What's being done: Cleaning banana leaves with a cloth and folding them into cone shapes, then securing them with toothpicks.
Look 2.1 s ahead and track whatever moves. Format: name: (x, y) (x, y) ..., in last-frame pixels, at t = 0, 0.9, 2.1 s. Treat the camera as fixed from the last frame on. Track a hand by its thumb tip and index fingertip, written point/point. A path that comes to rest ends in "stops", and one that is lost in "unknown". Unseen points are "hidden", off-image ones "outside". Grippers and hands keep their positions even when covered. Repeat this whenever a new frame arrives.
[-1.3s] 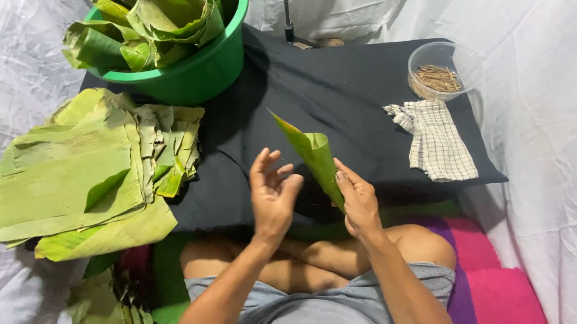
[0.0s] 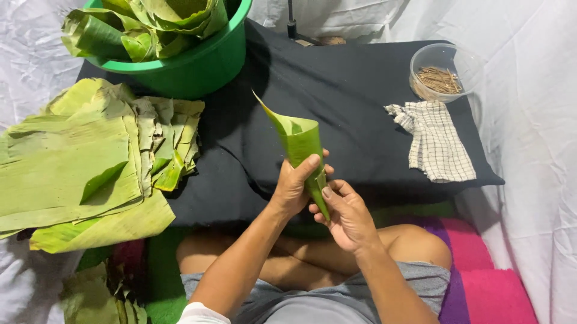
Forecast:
green banana leaf cone: (305, 157) (317, 197) (300, 217)
left hand: (320, 158)/(319, 148) (322, 217)/(319, 168) (310, 213)/(302, 171)
right hand: (327, 190)/(327, 186) (344, 202)/(354, 182) (307, 254)/(318, 232)

